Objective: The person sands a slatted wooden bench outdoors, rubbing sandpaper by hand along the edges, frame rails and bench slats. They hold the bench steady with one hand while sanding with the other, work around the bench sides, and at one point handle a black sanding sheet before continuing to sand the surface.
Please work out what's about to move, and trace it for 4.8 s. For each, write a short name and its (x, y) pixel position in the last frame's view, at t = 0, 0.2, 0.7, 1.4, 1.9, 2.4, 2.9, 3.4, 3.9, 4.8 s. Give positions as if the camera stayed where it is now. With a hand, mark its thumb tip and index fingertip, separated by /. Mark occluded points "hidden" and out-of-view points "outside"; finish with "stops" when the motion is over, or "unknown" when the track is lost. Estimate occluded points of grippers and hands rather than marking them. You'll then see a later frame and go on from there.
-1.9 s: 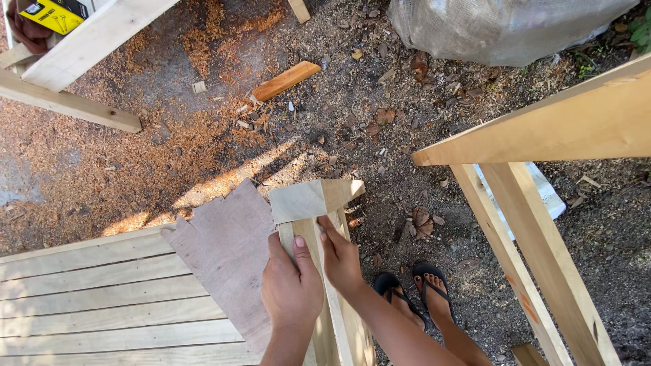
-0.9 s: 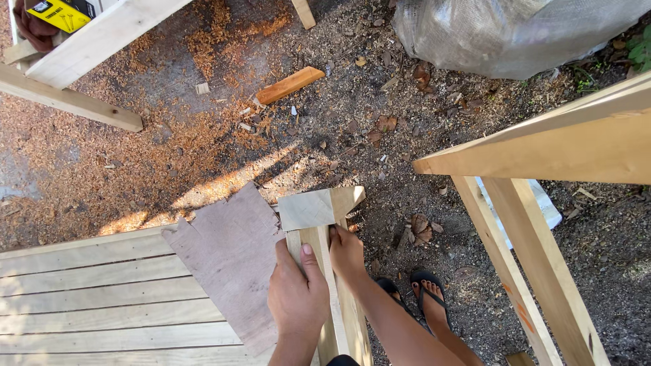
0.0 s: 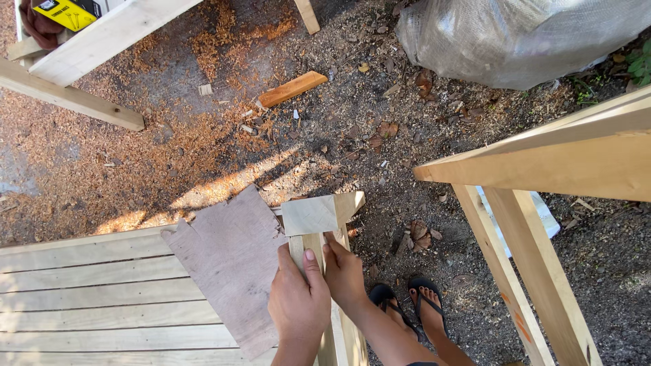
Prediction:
folded black sandpaper sheet with tan backing: (327, 241) (329, 235) (330, 257) (338, 280) (337, 255) (331, 226) (344, 261) outside outside outside
left hand: (308, 252)/(292, 245) (307, 251)/(295, 247) (306, 253)/(293, 245) (307, 254)/(288, 245) (308, 248)/(292, 244) (306, 288)/(293, 269) outside outside outside outside
right hand: (325, 231)/(323, 228) (326, 239)/(324, 241) (328, 249)/(328, 230) (338, 274)/(337, 256) (337, 259)/(333, 253) (332, 242)/(326, 232) (347, 280)/(342, 289) outside outside outside

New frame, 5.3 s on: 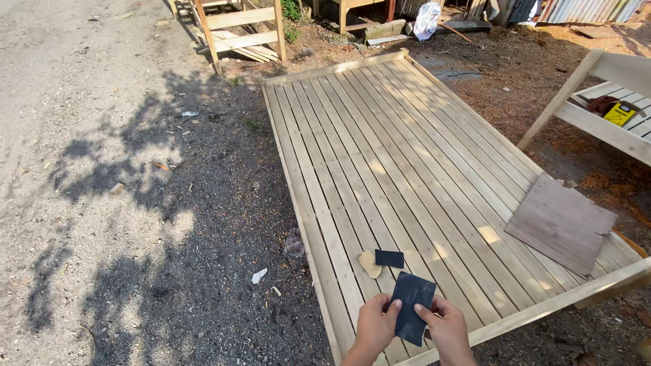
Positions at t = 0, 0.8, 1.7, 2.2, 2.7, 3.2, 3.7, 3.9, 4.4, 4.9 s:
folded black sandpaper sheet with tan backing: (412, 307) (335, 244) (350, 341) (270, 357) (296, 353) (275, 308) outside (285, 311) outside outside
left hand: (399, 297)/(396, 303) (324, 232)/(324, 237) (360, 262)/(360, 263) (332, 304)/(347, 307) (326, 315)/(344, 326) (323, 312)/(340, 323) (320, 307)/(336, 317) stops
right hand: (415, 301)/(414, 299) (341, 238)/(338, 237) (336, 324)/(366, 349) outside (297, 358)/outside (272, 321)/(271, 332) outside (288, 335)/(284, 349) outside outside

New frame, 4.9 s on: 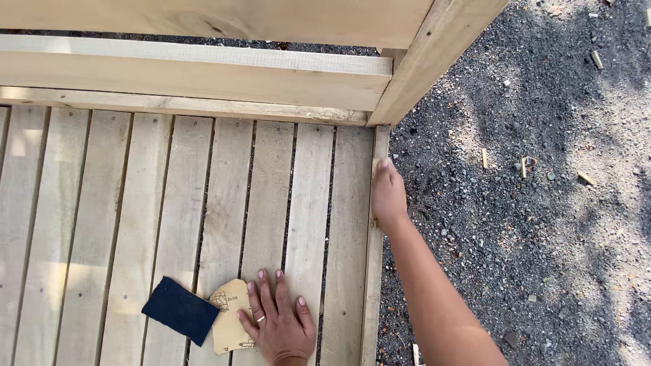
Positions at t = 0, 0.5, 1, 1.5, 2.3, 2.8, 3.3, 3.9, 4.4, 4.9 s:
folded black sandpaper sheet with tan backing: (378, 189) (379, 208) (385, 167) (379, 172) (374, 251) (378, 207) (381, 159) (379, 184) outside (377, 203)
right hand: (384, 159)/(375, 163) (382, 150)/(377, 153) (386, 140)/(387, 149) (382, 153)/(403, 144) (376, 211)/(392, 200) (381, 178)/(380, 187) (384, 131)/(380, 146) (381, 158)/(395, 152) (369, 345)/(391, 315) (380, 187)/(397, 174)

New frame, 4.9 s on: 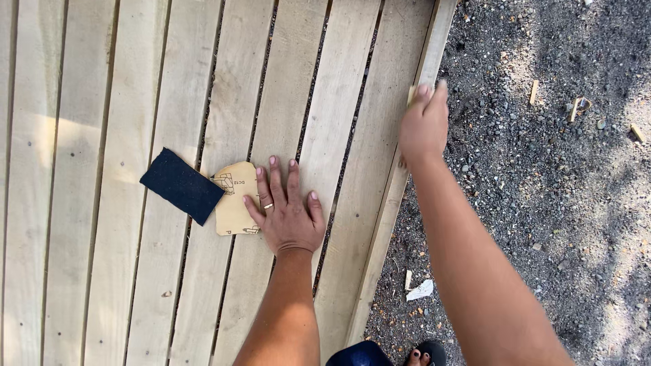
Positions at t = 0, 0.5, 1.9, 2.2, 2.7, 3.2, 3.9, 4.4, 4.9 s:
folded black sandpaper sheet with tan backing: (412, 117) (363, 295) (382, 298) (411, 311) (376, 275) (362, 297) (364, 287) (399, 174) outside
left hand: (312, 194)/(291, 160) (310, 190)/(288, 154) (308, 192)/(287, 155) (309, 193)/(287, 156) (310, 193)/(289, 157) (309, 194)/(288, 159) (309, 192)/(288, 157) (315, 183)/(296, 147) (290, 203)/(265, 177)
right hand: (421, 96)/(442, 86) (372, 258)/(396, 233) (414, 275)/(412, 253) (422, 283)/(421, 268) (360, 270)/(390, 254) (347, 289)/(397, 268) (333, 272)/(394, 250) (362, 189)/(424, 165) (386, 13)/outside

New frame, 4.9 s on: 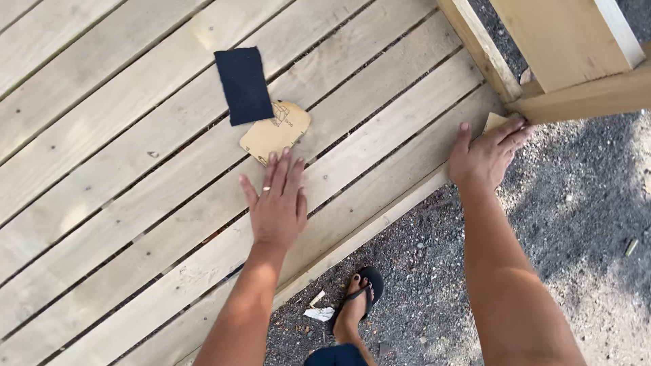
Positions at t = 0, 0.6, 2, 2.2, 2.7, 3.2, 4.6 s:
folded black sandpaper sheet with tan backing: (497, 126) (323, 253) (337, 250) (415, 193) (404, 191) (392, 205) (378, 223)
left hand: (298, 194)/(298, 161) (226, 290)/(204, 260) (227, 298)/(203, 266) stops
right hand: (461, 127)/(523, 122) (333, 269)/(321, 233) (324, 266)/(312, 255) (382, 212)/(377, 204) (374, 209)/(372, 207) (369, 223)/(361, 217) (353, 231)/(354, 229)

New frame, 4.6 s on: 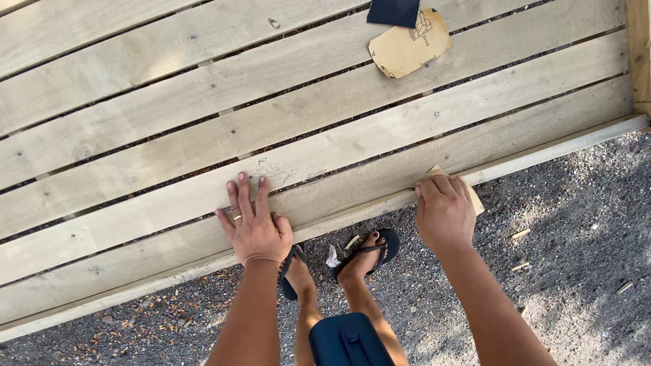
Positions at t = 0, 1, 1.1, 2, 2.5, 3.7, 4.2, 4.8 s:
folded black sandpaper sheet with tan backing: (453, 190) (404, 203) (405, 205) (364, 225) (363, 224) (384, 217) (447, 195) (384, 209)
left hand: (276, 217)/(263, 178) (289, 216)/(271, 180) (289, 217)/(271, 182) (291, 217)/(274, 182) (289, 217)/(273, 183) (287, 215)/(272, 181) stops
right hand: (422, 190)/(422, 189) (379, 204)/(381, 202) (380, 205)/(382, 201) (331, 228)/(333, 222) (331, 228)/(331, 219) (351, 221)/(352, 214) (401, 199)/(402, 191) (367, 216)/(363, 211)

